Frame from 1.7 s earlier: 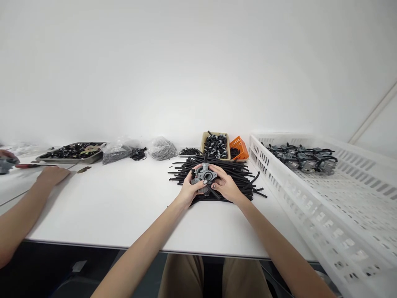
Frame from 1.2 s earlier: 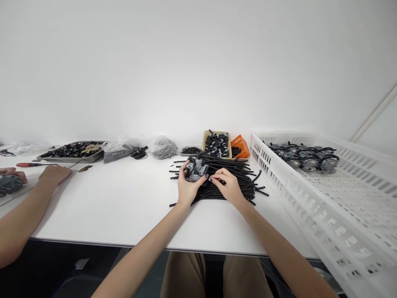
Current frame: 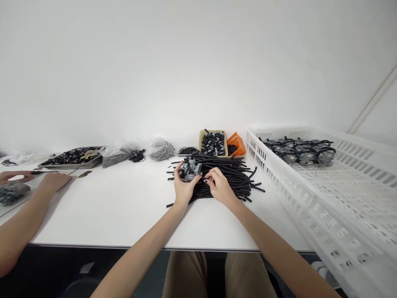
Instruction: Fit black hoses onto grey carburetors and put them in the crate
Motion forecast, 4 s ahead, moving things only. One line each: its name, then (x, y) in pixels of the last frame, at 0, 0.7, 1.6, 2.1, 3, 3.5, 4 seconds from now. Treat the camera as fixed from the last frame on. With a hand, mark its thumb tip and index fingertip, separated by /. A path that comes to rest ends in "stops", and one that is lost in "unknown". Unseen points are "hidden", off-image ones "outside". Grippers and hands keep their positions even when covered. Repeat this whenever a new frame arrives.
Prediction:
grey carburetor with black hoses: (189, 171) (190, 170) (193, 172) (195, 174) (199, 176) (202, 177) (210, 193)
left hand: (198, 175)/(183, 162) (199, 175)/(184, 162) (202, 177)/(187, 165) (202, 178)/(188, 164) (200, 176)/(194, 165) (196, 173)/(195, 165) (202, 183)/(211, 177)
right hand: (209, 180)/(205, 180) (207, 180)/(206, 182) (210, 183)/(209, 184) (209, 180)/(211, 180) (203, 182)/(205, 169) (211, 170)/(206, 166) (214, 172)/(209, 171)

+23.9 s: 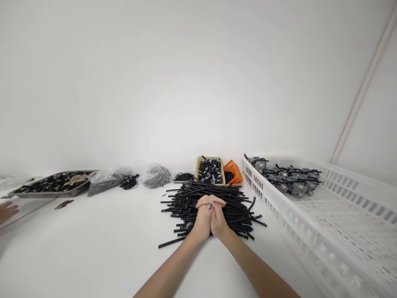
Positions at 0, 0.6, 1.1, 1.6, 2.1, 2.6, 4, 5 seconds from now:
right hand: (207, 206)/(193, 207) (206, 203)/(195, 211) (206, 204)/(196, 210) (208, 202)/(195, 209) (210, 200)/(196, 208) (211, 199)/(196, 207) (210, 205)/(196, 212) (210, 204)/(199, 218)

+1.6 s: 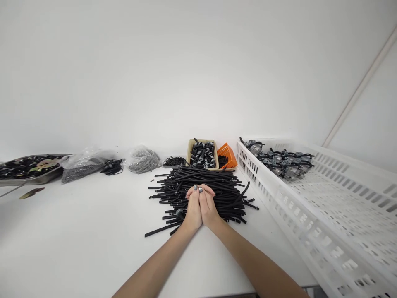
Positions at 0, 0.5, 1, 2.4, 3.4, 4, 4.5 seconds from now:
left hand: (198, 184)/(213, 195) (197, 184)/(214, 195) (200, 183)/(215, 194) (204, 190)/(215, 196) stops
right hand: (199, 188)/(185, 196) (201, 187)/(185, 195) (203, 185)/(186, 193) (201, 192)/(185, 200) (201, 192)/(188, 206) stops

